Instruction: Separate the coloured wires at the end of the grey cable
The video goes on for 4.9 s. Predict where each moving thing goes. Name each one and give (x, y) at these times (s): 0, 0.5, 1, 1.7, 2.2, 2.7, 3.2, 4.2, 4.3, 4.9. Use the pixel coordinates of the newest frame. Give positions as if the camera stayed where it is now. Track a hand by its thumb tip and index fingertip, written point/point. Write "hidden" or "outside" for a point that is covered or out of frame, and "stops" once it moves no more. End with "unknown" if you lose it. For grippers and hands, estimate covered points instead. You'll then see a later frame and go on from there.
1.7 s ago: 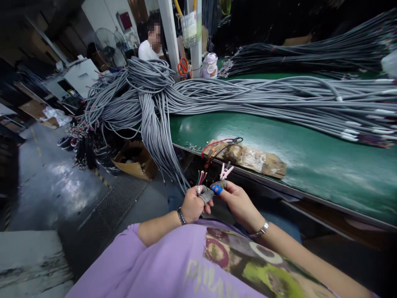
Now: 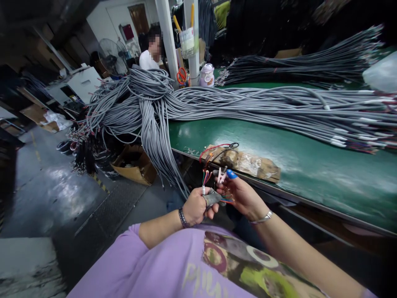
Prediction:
left hand: (223, 194)/(216, 201) (222, 188)/(217, 195) (218, 190)/(213, 198) (218, 191)/(212, 198) (217, 186)/(214, 194) (219, 188)/(216, 196) (216, 191)/(210, 199) (219, 191)/(217, 201) (222, 195)/(220, 206) (212, 188)/(213, 196)
right hand: (226, 169)/(220, 177) (225, 166)/(219, 174) (227, 168)/(219, 175) (230, 167)/(221, 174) (228, 166)/(218, 174) (226, 166)/(220, 172) (233, 173)/(217, 181) (218, 193)/(219, 196) (217, 192)/(218, 197) (215, 190)/(220, 196)

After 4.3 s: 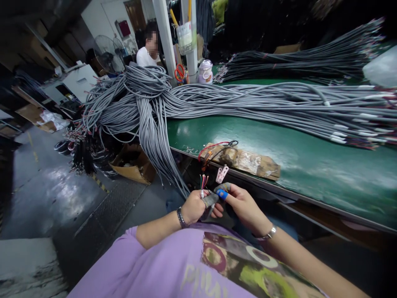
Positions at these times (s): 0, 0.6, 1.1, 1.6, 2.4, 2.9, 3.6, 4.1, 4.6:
grey cable with coloured wire ends: (207, 195) (201, 192) (203, 189) (209, 189) stops
left hand: (222, 193)/(219, 204) (211, 187)/(212, 194) (215, 185)/(213, 194) (222, 186)/(220, 199) (221, 185)/(221, 193) (222, 186)/(220, 196) (223, 189)/(221, 198) (218, 184)/(217, 196) (221, 184)/(220, 195)
right hand: (216, 190)/(217, 195) (214, 188)/(219, 194) (230, 167)/(216, 177) (223, 166)/(219, 175) (225, 168)/(220, 176) (226, 167)/(225, 179) (230, 162)/(217, 172) (226, 167)/(220, 175) (227, 165)/(217, 172)

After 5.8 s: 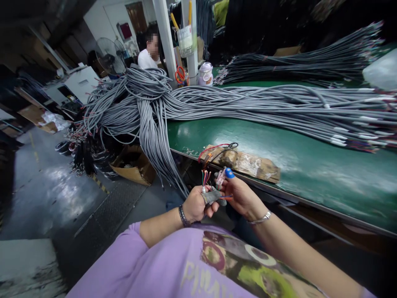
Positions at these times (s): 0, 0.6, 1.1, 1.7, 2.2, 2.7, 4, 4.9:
grey cable with coloured wire ends: (208, 192) (208, 191) (207, 196) (208, 200) (204, 196) (208, 204) (206, 188) (206, 202)
left hand: (220, 190)/(220, 199) (222, 190)/(220, 197) (219, 194)/(217, 204) (221, 201)/(214, 208) (214, 192)/(211, 204) (222, 204)/(213, 212) (217, 184)/(215, 192) (220, 201)/(213, 208)
right hand: (225, 169)/(218, 177) (225, 169)/(218, 173) (224, 170)/(217, 176) (215, 196)/(217, 195) (213, 196)/(219, 197) (227, 183)/(232, 188) (228, 167)/(215, 176) (217, 200)/(218, 203)

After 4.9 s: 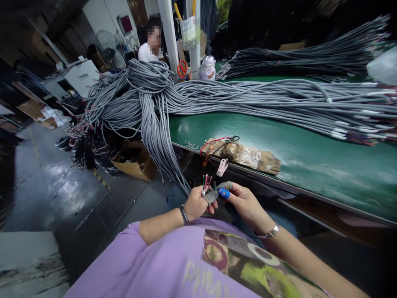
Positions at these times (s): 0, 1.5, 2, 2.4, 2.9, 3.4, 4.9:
grey cable with coloured wire ends: (208, 193) (203, 188) (206, 182) (207, 182) stops
left hand: (221, 192)/(214, 199) (212, 183)/(211, 191) (219, 179)/(218, 187) stops
right hand: (219, 190)/(219, 194) (221, 189)/(223, 193) (226, 165)/(223, 176) (228, 161)/(219, 170) (229, 161)/(220, 170) (232, 162)/(221, 169) (228, 160)/(218, 167)

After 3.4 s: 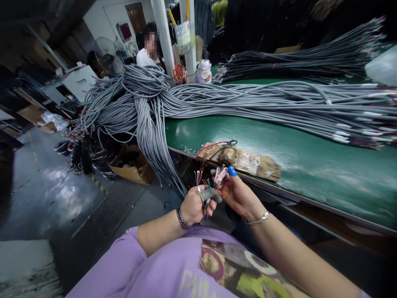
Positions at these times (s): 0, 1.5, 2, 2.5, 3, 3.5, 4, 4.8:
right hand: (229, 168)/(218, 176) (224, 166)/(215, 173) (227, 165)/(218, 172) (224, 167)/(217, 172) (222, 169)/(216, 174) (227, 166)/(213, 174) (232, 166)/(216, 175) (225, 190)/(219, 189)

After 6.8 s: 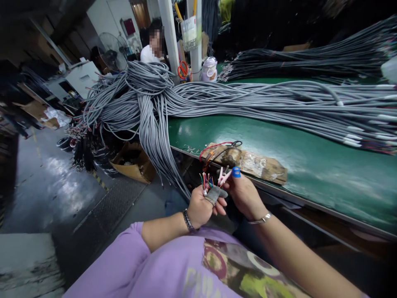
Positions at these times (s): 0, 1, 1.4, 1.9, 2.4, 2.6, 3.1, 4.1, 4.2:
left hand: (219, 187)/(224, 195) (214, 187)/(216, 196) (219, 190)/(217, 196) (218, 194)/(215, 200) (224, 197)/(218, 206) (218, 192)/(217, 204) (218, 187)/(221, 195) (212, 192)/(218, 200) (214, 192)/(219, 202)
right hand: (235, 168)/(223, 180) (231, 168)/(219, 177) (222, 182)/(217, 188) (220, 190)/(216, 187) (214, 192)/(215, 193) (215, 190)/(217, 194) (229, 167)/(217, 175) (231, 181)/(223, 185) (230, 184)/(221, 188)

